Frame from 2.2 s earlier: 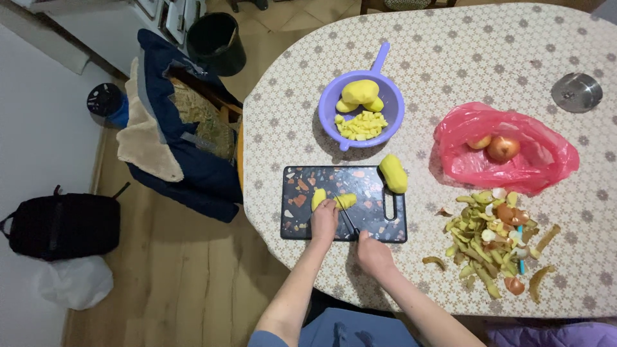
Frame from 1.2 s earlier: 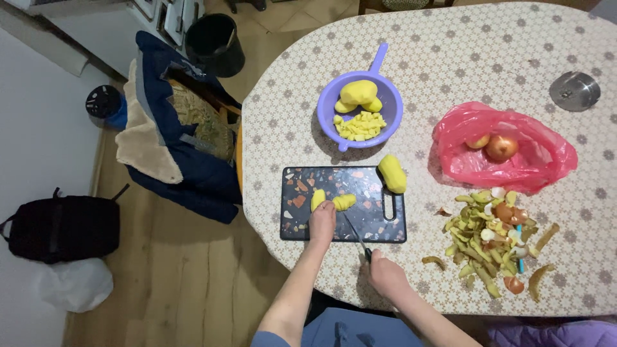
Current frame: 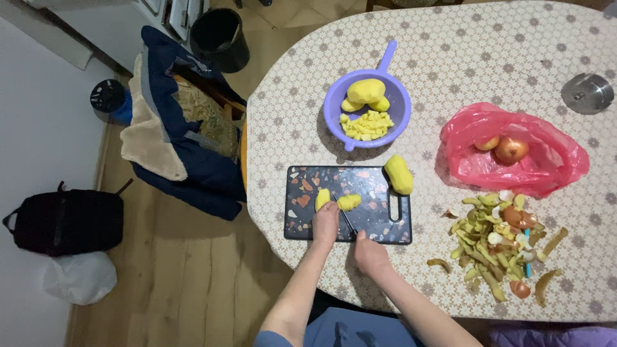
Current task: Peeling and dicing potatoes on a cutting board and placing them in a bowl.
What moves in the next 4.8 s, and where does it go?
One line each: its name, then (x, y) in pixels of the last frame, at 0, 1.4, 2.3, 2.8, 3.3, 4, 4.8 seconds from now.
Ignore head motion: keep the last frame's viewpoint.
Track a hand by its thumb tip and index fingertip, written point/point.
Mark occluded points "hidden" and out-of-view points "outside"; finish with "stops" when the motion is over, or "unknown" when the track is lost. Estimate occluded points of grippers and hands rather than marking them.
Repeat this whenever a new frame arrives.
black-handled kitchen knife: (351, 227) (361, 231) (376, 210) (376, 211) (376, 213) stops
peeled potato half: (349, 201) (350, 201) (356, 197) (346, 175) (310, 171) (309, 182) (309, 182)
peeled potato half: (322, 199) (322, 199) (322, 199) hidden hidden (305, 201) (345, 197)
left hand: (340, 209)/(339, 209) (339, 212)/(339, 199) (357, 203)/(361, 193) (341, 183)/(349, 174) (313, 175)/(312, 166) (314, 201)/(298, 197) (355, 204)/(340, 195)
right hand: (362, 247)/(365, 236) (372, 252)/(376, 247) (378, 226)/(385, 231) (378, 227)/(384, 232) (377, 228)/(385, 233) (375, 232)/(384, 235) (373, 232)/(383, 236)

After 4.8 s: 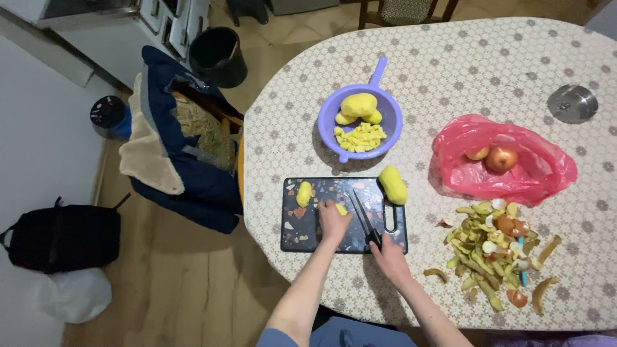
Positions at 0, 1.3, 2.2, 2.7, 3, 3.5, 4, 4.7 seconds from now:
black-handled kitchen knife: (367, 227) (351, 223) (364, 247) (354, 237) (351, 232) (350, 230) (362, 252) (353, 241)
right hand: (368, 244)/(378, 248) (358, 241)/(366, 237) (372, 268)/(378, 270) (358, 257)/(366, 258) (360, 251)/(365, 245) (359, 251)/(364, 243) (371, 273)/(374, 278) (365, 263)/(369, 252)

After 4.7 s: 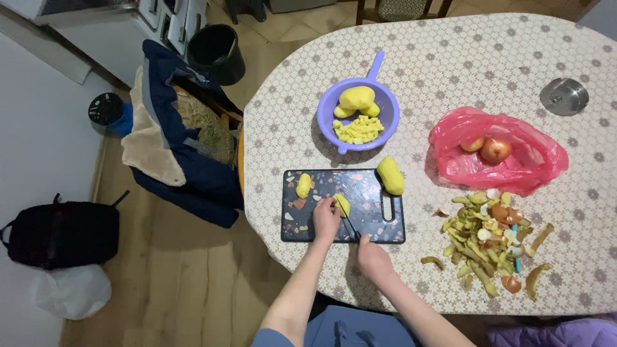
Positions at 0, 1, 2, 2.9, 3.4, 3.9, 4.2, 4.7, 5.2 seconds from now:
black-handled kitchen knife: (353, 229) (351, 231) (351, 229) (347, 227) (366, 244) (379, 235) (377, 229) (358, 215) (354, 215)
left hand: (338, 209)/(336, 203) (340, 212)/(336, 203) (336, 209)/(336, 207) (337, 209)/(335, 208) (330, 205)/(332, 198) (339, 208)/(351, 206) (336, 206)/(349, 199) (340, 207)/(332, 197) (340, 208)/(333, 196)
right hand: (364, 250)/(368, 241) (362, 251)/(365, 243) (365, 253)/(365, 239) (358, 248)/(361, 240) (377, 268)/(382, 266) (384, 254)/(391, 258) (381, 247)/(388, 251) (361, 235)/(370, 237) (359, 233)/(367, 229)

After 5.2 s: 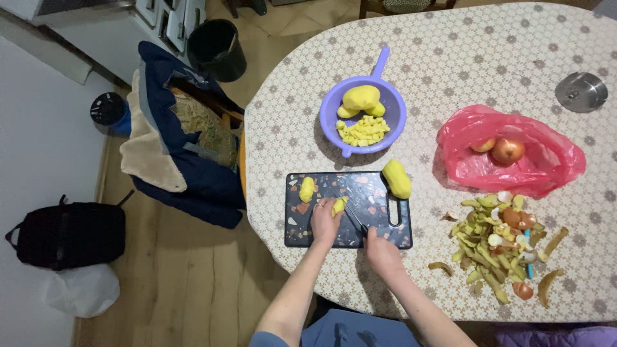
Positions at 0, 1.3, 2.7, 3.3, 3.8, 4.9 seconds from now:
black-handled kitchen knife: (359, 222) (363, 235) (350, 223) (358, 228) (356, 228) (359, 238)
right hand: (364, 241)/(372, 236) (367, 251)/(375, 256) (364, 244)/(366, 233) (361, 247)/(371, 248) (370, 248)/(371, 241) (368, 254)/(374, 253)

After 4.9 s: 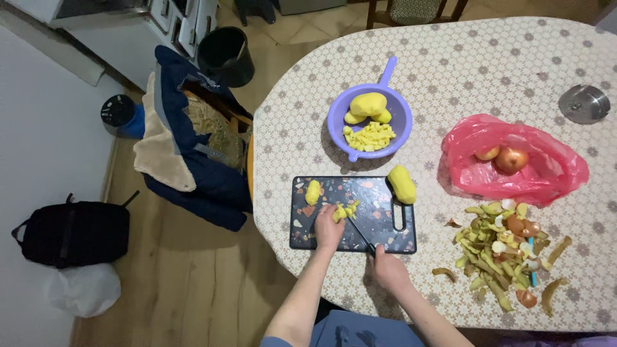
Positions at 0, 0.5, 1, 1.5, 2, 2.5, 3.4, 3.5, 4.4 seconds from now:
black-handled kitchen knife: (364, 240) (361, 233) (358, 232) (349, 224) (360, 240) (358, 236) (348, 227) (347, 227) (355, 240)
right hand: (372, 256)/(379, 256) (364, 248)/(373, 251) (376, 252)/(373, 250) (360, 243)/(365, 232) (364, 255)/(371, 257) (364, 253)/(374, 256) (358, 244)/(360, 233) (359, 243)/(361, 231) (359, 256)/(368, 256)

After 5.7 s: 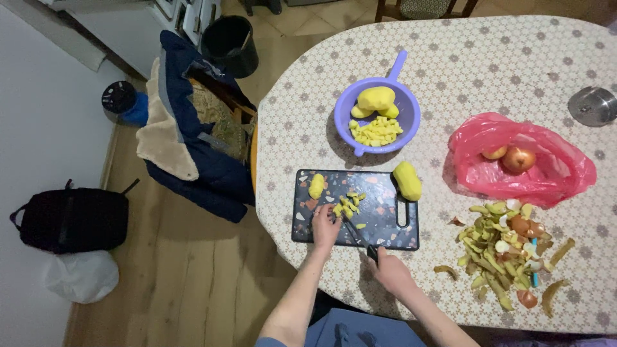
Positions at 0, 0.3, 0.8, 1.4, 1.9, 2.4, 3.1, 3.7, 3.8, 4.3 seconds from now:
black-handled kitchen knife: (363, 243) (367, 236) (379, 210) (376, 196) (381, 196) stops
peeled potato half: (347, 205) (350, 202) (350, 202) (350, 202) (350, 202) (350, 200) (348, 204) (353, 207) (354, 205) (363, 137)
left hand: (340, 220)/(334, 207) (347, 224)/(335, 201) (355, 221)/(340, 194) (345, 219)/(336, 202) (343, 215)/(339, 201) (350, 214)/(336, 189) (345, 209)/(348, 196) (351, 209)/(357, 200) (351, 209)/(359, 201) (365, 138)/(370, 130)
right hand: (370, 259)/(380, 259) (365, 249)/(374, 257) (384, 225)/(393, 227) (385, 222)/(392, 203) (364, 238)/(364, 220) (361, 214)/(365, 185) (353, 209)/(350, 192) (353, 214)/(356, 201) (355, 213)/(357, 201) (361, 146)/(366, 131)

